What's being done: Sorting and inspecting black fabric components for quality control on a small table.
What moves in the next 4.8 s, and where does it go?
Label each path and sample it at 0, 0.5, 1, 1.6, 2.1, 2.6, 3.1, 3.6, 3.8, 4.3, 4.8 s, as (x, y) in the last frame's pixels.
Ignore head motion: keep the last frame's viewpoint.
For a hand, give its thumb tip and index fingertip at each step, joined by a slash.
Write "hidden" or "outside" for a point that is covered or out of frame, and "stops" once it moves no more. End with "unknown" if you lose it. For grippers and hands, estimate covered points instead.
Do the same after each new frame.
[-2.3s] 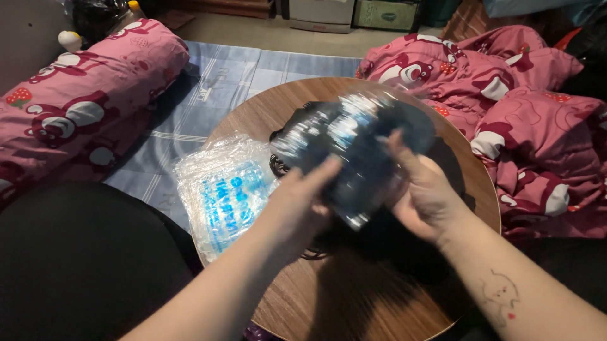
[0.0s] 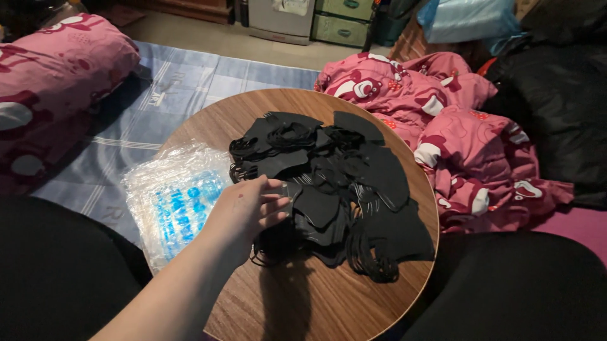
black fabric mask: (382, 175) (382, 175) (382, 175) (382, 175) (382, 175) (382, 175) (382, 175) (378, 170) (379, 170) (376, 168) (398, 139)
left hand: (267, 176)/(280, 187) (272, 182)/(284, 192) (280, 184)/(287, 192) (278, 185)/(286, 195) (281, 189)/(287, 196) (280, 190)/(291, 190) (282, 192)/(294, 195) (284, 193)/(298, 198) (286, 194)/(299, 199) (288, 194)/(295, 198) (279, 174)/(289, 193)

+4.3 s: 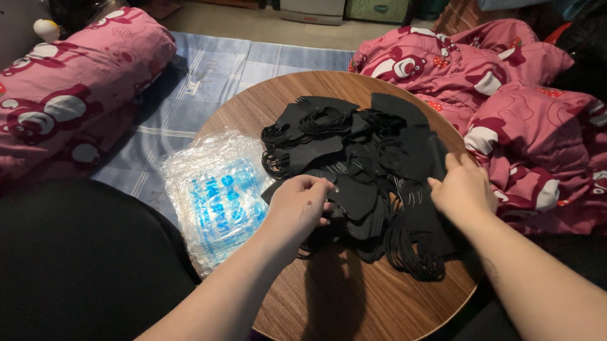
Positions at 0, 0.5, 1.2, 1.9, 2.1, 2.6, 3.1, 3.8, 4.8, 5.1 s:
black fabric mask: (425, 156) (463, 122) (314, 145) (298, 150) (289, 142) (278, 139) (339, 162) (353, 185) (351, 181) (355, 193)
black fabric mask: (356, 196) (356, 196) (356, 196) (357, 184) (379, 142) (397, 139) (382, 178) (361, 185) (359, 184) hidden
left hand: (324, 184)/(331, 188) (314, 163)/(325, 182) (319, 147)/(325, 170) (298, 142)/(312, 160) (287, 137)/(302, 155) (274, 135)/(296, 146) (359, 168)/(358, 197) (366, 173)/(368, 203) (359, 175)/(360, 204) (357, 189)/(354, 211)
right hand: (431, 184)/(453, 156) (479, 103)/(480, 104) (361, 189)/(383, 199) (363, 173)/(379, 165) (405, 137)/(417, 129) (446, 115)/(450, 112) (393, 139)/(401, 129) (363, 154)/(365, 139) (358, 161)/(361, 144) (345, 166)/(342, 140)

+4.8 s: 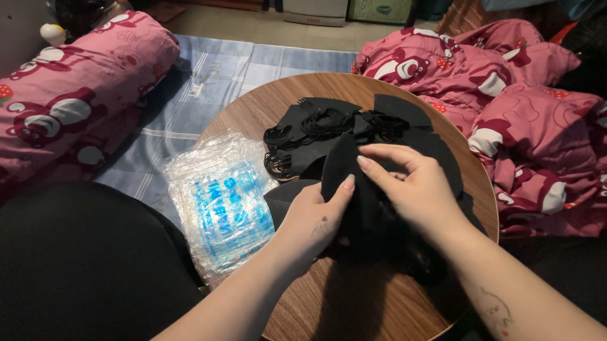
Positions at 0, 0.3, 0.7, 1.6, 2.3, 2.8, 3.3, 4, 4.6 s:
black fabric mask: (351, 185) (354, 196) (355, 188) (294, 152) (317, 167) (352, 182) (354, 188) (349, 200) (296, 153)
black fabric mask: hidden hidden hidden (374, 174) (367, 165) (359, 184) (360, 189) hidden hidden
left hand: (361, 177)/(362, 206) (359, 192)/(355, 213) (356, 186)/(351, 215) (283, 136)/(301, 158) (332, 147)/(342, 178) (374, 173)/(370, 198) (375, 178)/(370, 201) (358, 188)/(357, 216) (281, 131)/(302, 162)
right hand: (360, 163)/(363, 146) (347, 168)/(343, 142) (354, 172)/(352, 135) (389, 165)/(419, 165) (385, 153)/(389, 129) (364, 164)/(360, 146) (369, 166)/(362, 150) (347, 179)/(335, 156) (357, 195)/(373, 177)

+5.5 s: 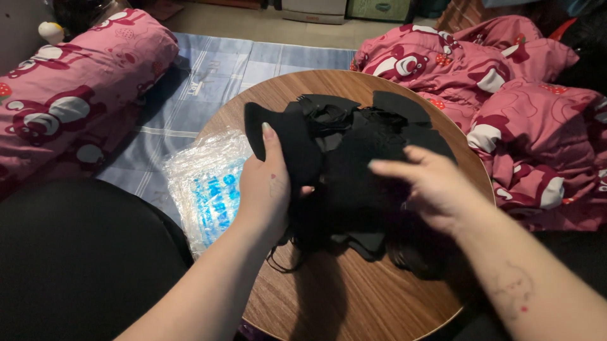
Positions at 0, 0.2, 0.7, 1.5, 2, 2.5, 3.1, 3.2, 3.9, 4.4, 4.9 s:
black fabric mask: (285, 142) (275, 138) (282, 147) (295, 151) (296, 152) (296, 154) (314, 155) (320, 158) (322, 161) (346, 176) (349, 179)
bunch of black fabric masks: (365, 180) (406, 143) (370, 193) stops
black fabric mask: hidden hidden hidden (370, 183) (370, 183) (368, 183) (366, 188) (369, 190) (384, 157) (358, 176) (358, 181)
left hand: (266, 120)/(294, 153) (257, 120)/(288, 145) (265, 120)/(289, 154) (285, 121)/(299, 157) (284, 126)/(295, 161) (284, 126)/(300, 160) (319, 153)/(325, 174) (323, 165)/(327, 175) (333, 152)/(344, 180) (369, 165)/(364, 197) (366, 172)/(365, 200)
right hand: (368, 165)/(398, 151) (416, 128)/(406, 121) (373, 202)/(389, 174) (374, 205)/(388, 175) (372, 207)/(378, 200) (371, 206)/(390, 176) (360, 186)/(366, 177) (362, 190)/(369, 180) (401, 124)/(405, 115) (364, 152)/(366, 131) (362, 156)/(362, 139)

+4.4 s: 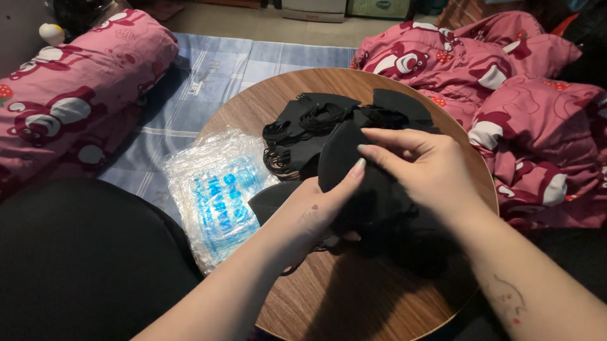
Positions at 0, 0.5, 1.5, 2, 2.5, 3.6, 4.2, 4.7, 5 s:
black fabric mask: (346, 175) (349, 178) (345, 176) (305, 149) (303, 150) (308, 151) (306, 148) (327, 159) (318, 157)
black fabric mask: hidden hidden hidden (373, 185) (373, 185) (374, 184) (386, 154) (376, 173) (371, 169)
left hand: (369, 164)/(365, 196) (366, 171)/(365, 199) (337, 200)/(343, 194) (294, 134)/(315, 169) (298, 134)/(309, 160) (302, 135)/(316, 164) (306, 136)/(320, 170) (342, 154)/(345, 186) (328, 147)/(337, 178)
right hand: (364, 150)/(366, 129) (363, 155)/(363, 138) (334, 169)/(338, 145) (370, 172)/(376, 153) (384, 204)/(395, 169) (384, 206)/(394, 171) (402, 134)/(405, 129) (376, 156)/(384, 148) (379, 149)/(386, 141)

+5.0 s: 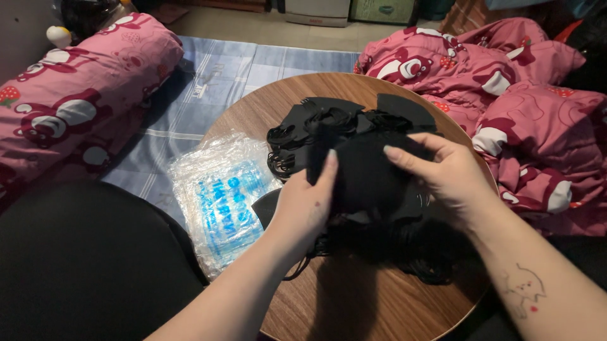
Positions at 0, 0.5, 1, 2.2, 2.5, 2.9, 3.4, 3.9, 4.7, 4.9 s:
black fabric mask: (322, 161) (323, 164) (336, 170) (352, 181) (353, 182) (352, 183) (351, 179) (348, 179) (313, 153) (315, 154)
black fabric mask: (375, 173) (381, 156) (363, 176) (360, 183) (360, 184) hidden hidden hidden hidden hidden
left hand: (331, 152)/(340, 182) (341, 144)/(348, 178) (370, 163)/(363, 192) (375, 173)/(366, 199) (377, 175)/(366, 200) (370, 178)/(363, 200) (343, 206)/(342, 198) (344, 194)/(340, 200) (307, 137)/(320, 179) (306, 142)/(319, 183)
right hand: (382, 153)/(389, 146) (403, 136)/(410, 124) (368, 158)/(369, 137) (363, 165)/(361, 143) (365, 165)/(361, 145) (364, 157)/(364, 142) (338, 170)/(351, 144) (336, 174)/(345, 150) (387, 208)/(399, 178) (387, 207)/(403, 172)

